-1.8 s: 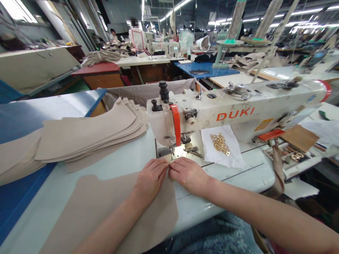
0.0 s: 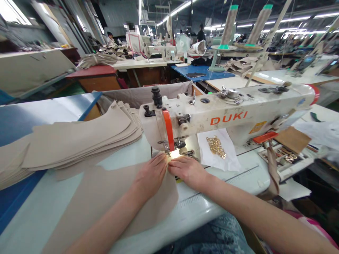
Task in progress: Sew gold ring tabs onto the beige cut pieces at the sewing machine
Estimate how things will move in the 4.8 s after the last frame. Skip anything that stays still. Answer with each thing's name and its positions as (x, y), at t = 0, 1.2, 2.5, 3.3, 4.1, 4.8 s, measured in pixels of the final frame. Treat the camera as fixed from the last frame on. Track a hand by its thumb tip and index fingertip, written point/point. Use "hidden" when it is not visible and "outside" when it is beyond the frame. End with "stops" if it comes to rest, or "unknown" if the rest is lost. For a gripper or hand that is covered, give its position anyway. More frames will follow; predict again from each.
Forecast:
beige cut panel: (114, 201) (114, 198) (74, 135) (77, 140) stops
beige cut panel: (13, 155) (13, 155) (13, 155) outside (66, 249) (88, 235)
left hand: (166, 167)/(171, 161) (167, 162)/(171, 157) (104, 141)/(102, 135) outside (136, 252)/(136, 236) unknown
right hand: (170, 173)/(171, 173) (170, 170)/(170, 170) (154, 202)/(148, 196) (154, 204)/(149, 198) (142, 219)/(130, 208) (146, 224)/(132, 209)

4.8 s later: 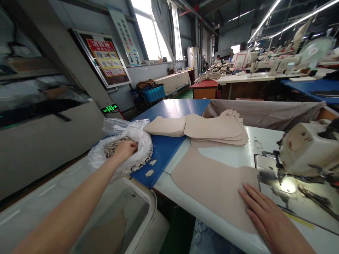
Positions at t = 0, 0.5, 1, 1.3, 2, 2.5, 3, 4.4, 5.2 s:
beige cut panel: (215, 182) (215, 185) (202, 169) stops
small beige tab: hidden (173, 148) (285, 208) (273, 177) (263, 172) (277, 186) (295, 201) (284, 208) (286, 209)
gold metal ring: hidden hidden hidden hidden hidden outside (310, 209) (290, 210) (289, 213)
left hand: (139, 146)/(139, 150) (169, 152)/(173, 150) (273, 212)/(288, 209) (275, 181)/(267, 182) (263, 173)/(257, 174) (277, 188)/(275, 189) (296, 206)/(299, 213) (298, 213)/(285, 211) (287, 212)/(274, 208)
right hand: (249, 213)/(239, 191) (249, 209)/(239, 192) (297, 211)/(280, 207) outside/(338, 193) outside outside (318, 212)/(311, 209) (294, 209)/(291, 211) (295, 217)/(295, 223)

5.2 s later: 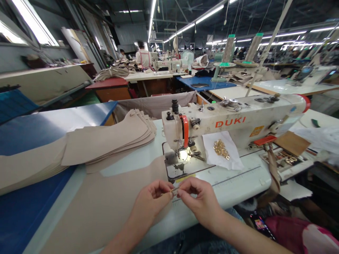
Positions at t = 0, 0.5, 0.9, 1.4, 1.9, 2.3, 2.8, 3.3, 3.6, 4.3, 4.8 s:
beige cut panel: (109, 205) (109, 205) (109, 205) (111, 204) (122, 213) (122, 214) (123, 214) stops
small beige tab: (174, 190) (177, 186) (177, 185) (186, 182) (172, 166) (174, 166) (175, 169) stops
gold metal ring: (176, 192) (179, 190) (180, 188) (188, 185) (170, 171) hidden hidden hidden hidden hidden hidden
left hand: (174, 193)/(169, 196) (177, 191)/(171, 192) (175, 188)/(173, 191) (161, 171)/(160, 161) (170, 176)/(171, 167) (173, 171)/(176, 174) (173, 169)/(177, 174) (174, 170)/(176, 173) (174, 170)/(176, 174) stops
right hand: (179, 192)/(180, 197) (180, 190)/(181, 187) (182, 188)/(178, 191) (188, 183)/(187, 186) (176, 173)/(175, 175) (177, 171)/(176, 175) (188, 189)/(185, 188) (178, 180)/(177, 180) (177, 184)/(178, 185) (178, 184)/(178, 184) (176, 181)/(176, 179)

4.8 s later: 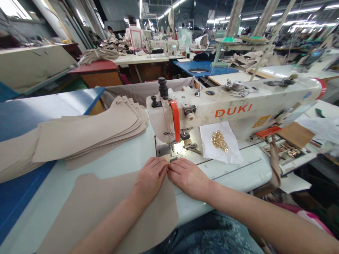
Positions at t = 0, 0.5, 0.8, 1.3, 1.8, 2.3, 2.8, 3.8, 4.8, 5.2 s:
beige cut panel: (109, 212) (114, 201) (122, 185) (124, 181) (123, 181) (123, 187) (122, 189) (123, 185) (105, 228) outside
small beige tab: (168, 164) (170, 158) (172, 149) (171, 150) (171, 149) (172, 149) (172, 150) (172, 150) (161, 171) hidden
left hand: (168, 165)/(170, 168) (169, 161)/(172, 161) (171, 151)/(175, 152) (171, 150)/(173, 151) (170, 149)/(173, 151) (170, 151)/(174, 151) (168, 158)/(174, 152) (168, 155)/(173, 152) (111, 251)/(126, 224) outside
right hand: (168, 177)/(169, 175) (172, 172)/(172, 171) (174, 162)/(175, 161) (174, 160)/(174, 160) (173, 160)/(174, 159) (174, 162)/(174, 160) (175, 164)/(175, 162) (174, 161)/(175, 160) (170, 187)/(163, 185) (161, 190)/(155, 183)

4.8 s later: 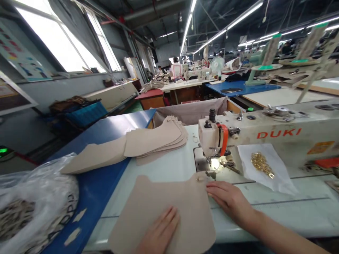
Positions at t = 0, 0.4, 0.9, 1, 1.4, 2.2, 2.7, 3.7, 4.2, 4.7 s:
beige cut panel: (164, 210) (128, 99) (149, 136) stops
beige cut panel: (96, 155) (96, 155) (96, 155) (96, 155) (84, 155) (152, 197) (161, 202) (158, 198) (156, 194) (156, 194)
small beige tab: hidden hidden hidden hidden hidden hidden hidden hidden (206, 180) (196, 178)
left hand: (163, 234)/(178, 213) (125, 131)/(130, 123) (157, 141)/(152, 136) (133, 144)/(124, 138) (106, 161)/(107, 161) (190, 214)/(196, 203) (46, 199)/(51, 191) unknown
right hand: (211, 194)/(204, 191) (203, 194)/(196, 187) (202, 194)/(195, 190) (202, 194)/(195, 190) (201, 195)/(195, 192) (198, 200)/(191, 190) (200, 206)/(189, 194) (195, 208)/(187, 197) (230, 178)/(227, 178) (250, 157)/(249, 161)

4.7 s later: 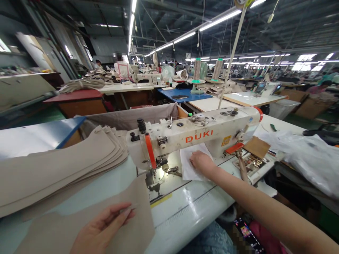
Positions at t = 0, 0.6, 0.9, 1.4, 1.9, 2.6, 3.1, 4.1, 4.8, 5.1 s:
small beige tab: (131, 207) (134, 214) (142, 214) (145, 215) (142, 216) (140, 215) (135, 228) (133, 239) (137, 236) (138, 236)
gold metal ring: hidden (186, 165) (171, 192) (151, 212) (147, 214) (144, 211) (139, 226) (136, 235) (135, 238) (140, 238)
left hand: (132, 211)/(131, 208) (135, 216)/(136, 214) (142, 218)/(144, 215) (137, 226)/(146, 220) (135, 230)/(144, 222) (137, 226)/(145, 221) (134, 224)/(137, 223) (136, 244)/(133, 242) (136, 243)/(137, 227) (141, 241)/(142, 237)
right hand: (193, 160)/(192, 164) (185, 165)/(185, 166) (172, 194)/(172, 188) (147, 216)/(150, 214) (146, 218)/(144, 218) (147, 219)/(141, 223) (138, 227)/(143, 225) (133, 248)/(137, 238) (138, 240)/(146, 240) (137, 242)/(146, 241)

